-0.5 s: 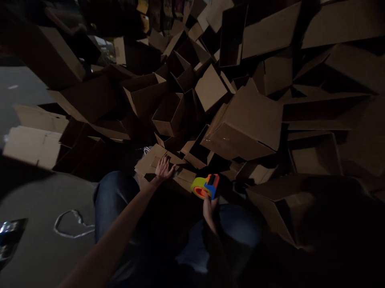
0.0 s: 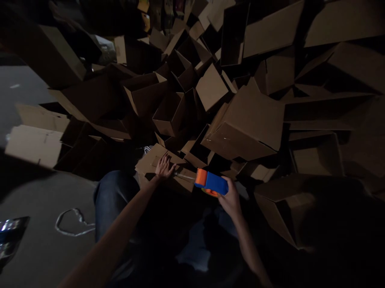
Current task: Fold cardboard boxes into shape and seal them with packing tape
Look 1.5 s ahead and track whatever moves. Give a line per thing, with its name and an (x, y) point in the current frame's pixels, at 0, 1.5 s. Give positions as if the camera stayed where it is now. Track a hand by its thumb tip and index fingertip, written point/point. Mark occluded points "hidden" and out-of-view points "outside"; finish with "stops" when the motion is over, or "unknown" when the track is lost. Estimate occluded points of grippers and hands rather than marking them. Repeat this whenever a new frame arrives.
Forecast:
orange and blue tape dispenser: (211, 183) (220, 194)
right hand: (218, 191)/(218, 177) (233, 201)/(222, 186)

